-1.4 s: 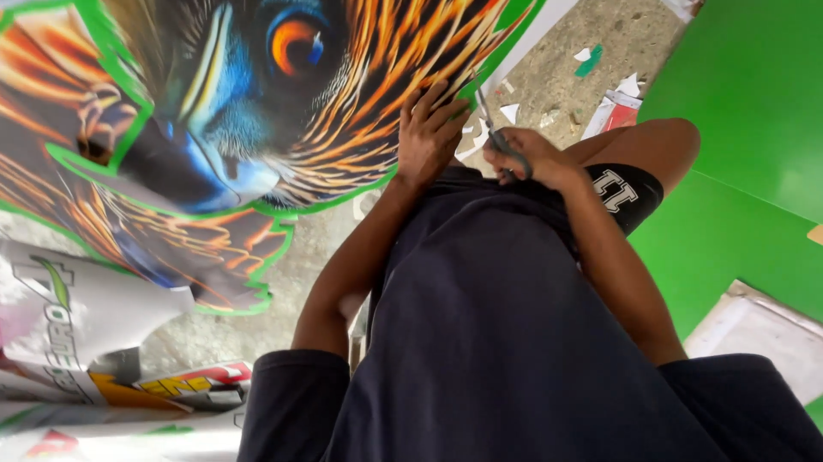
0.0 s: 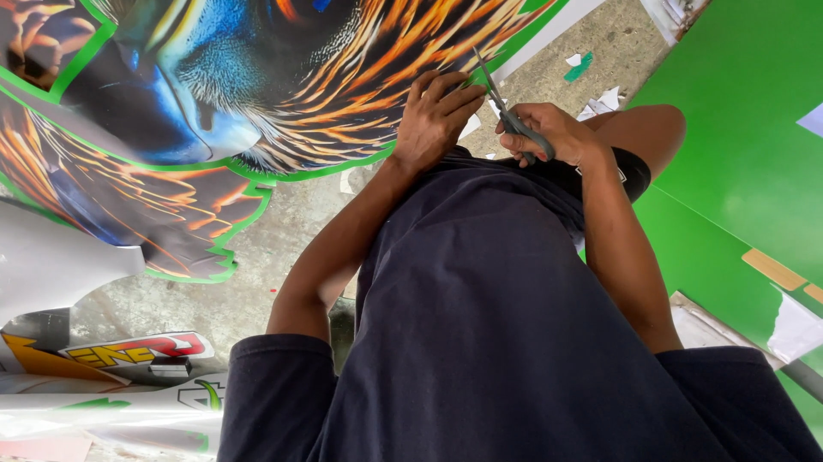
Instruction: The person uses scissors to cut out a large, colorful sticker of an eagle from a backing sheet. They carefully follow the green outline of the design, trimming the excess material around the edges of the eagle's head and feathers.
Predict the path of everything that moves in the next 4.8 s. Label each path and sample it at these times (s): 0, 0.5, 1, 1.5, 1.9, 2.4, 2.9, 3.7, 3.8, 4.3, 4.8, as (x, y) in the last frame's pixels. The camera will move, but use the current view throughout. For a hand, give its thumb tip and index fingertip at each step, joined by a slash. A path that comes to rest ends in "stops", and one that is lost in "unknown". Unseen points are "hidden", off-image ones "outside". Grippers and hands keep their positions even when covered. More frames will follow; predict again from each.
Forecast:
gray-handled scissors: (508, 117) (505, 115) (506, 116) (501, 113) (498, 116) (494, 115) (493, 116) (493, 114) (492, 113) (494, 128) (486, 109)
large colorful eagle sticker sheet: (270, 58) (270, 66) (272, 69) (272, 83) (273, 98) (280, 100) (281, 99) (286, 98) (285, 98) outside outside
left hand: (476, 101)/(484, 95) (475, 104)/(484, 95) (476, 104)/(485, 94) (475, 102)/(485, 94) (475, 99)/(484, 92) (477, 99)/(485, 92) (479, 96)/(485, 90) (483, 97)/(491, 86) (484, 97)/(491, 86) (476, 88)/(487, 78) (471, 95)/(488, 86)
right hand: (499, 139)/(499, 137) (506, 132)/(494, 139) (509, 131)/(494, 141) (503, 133)/(495, 142) (498, 135)/(491, 141) (489, 132)/(483, 141) (483, 132)/(481, 140) (477, 130)/(479, 137) (477, 131)/(479, 137) (489, 132)/(486, 141) (470, 108)/(469, 122)

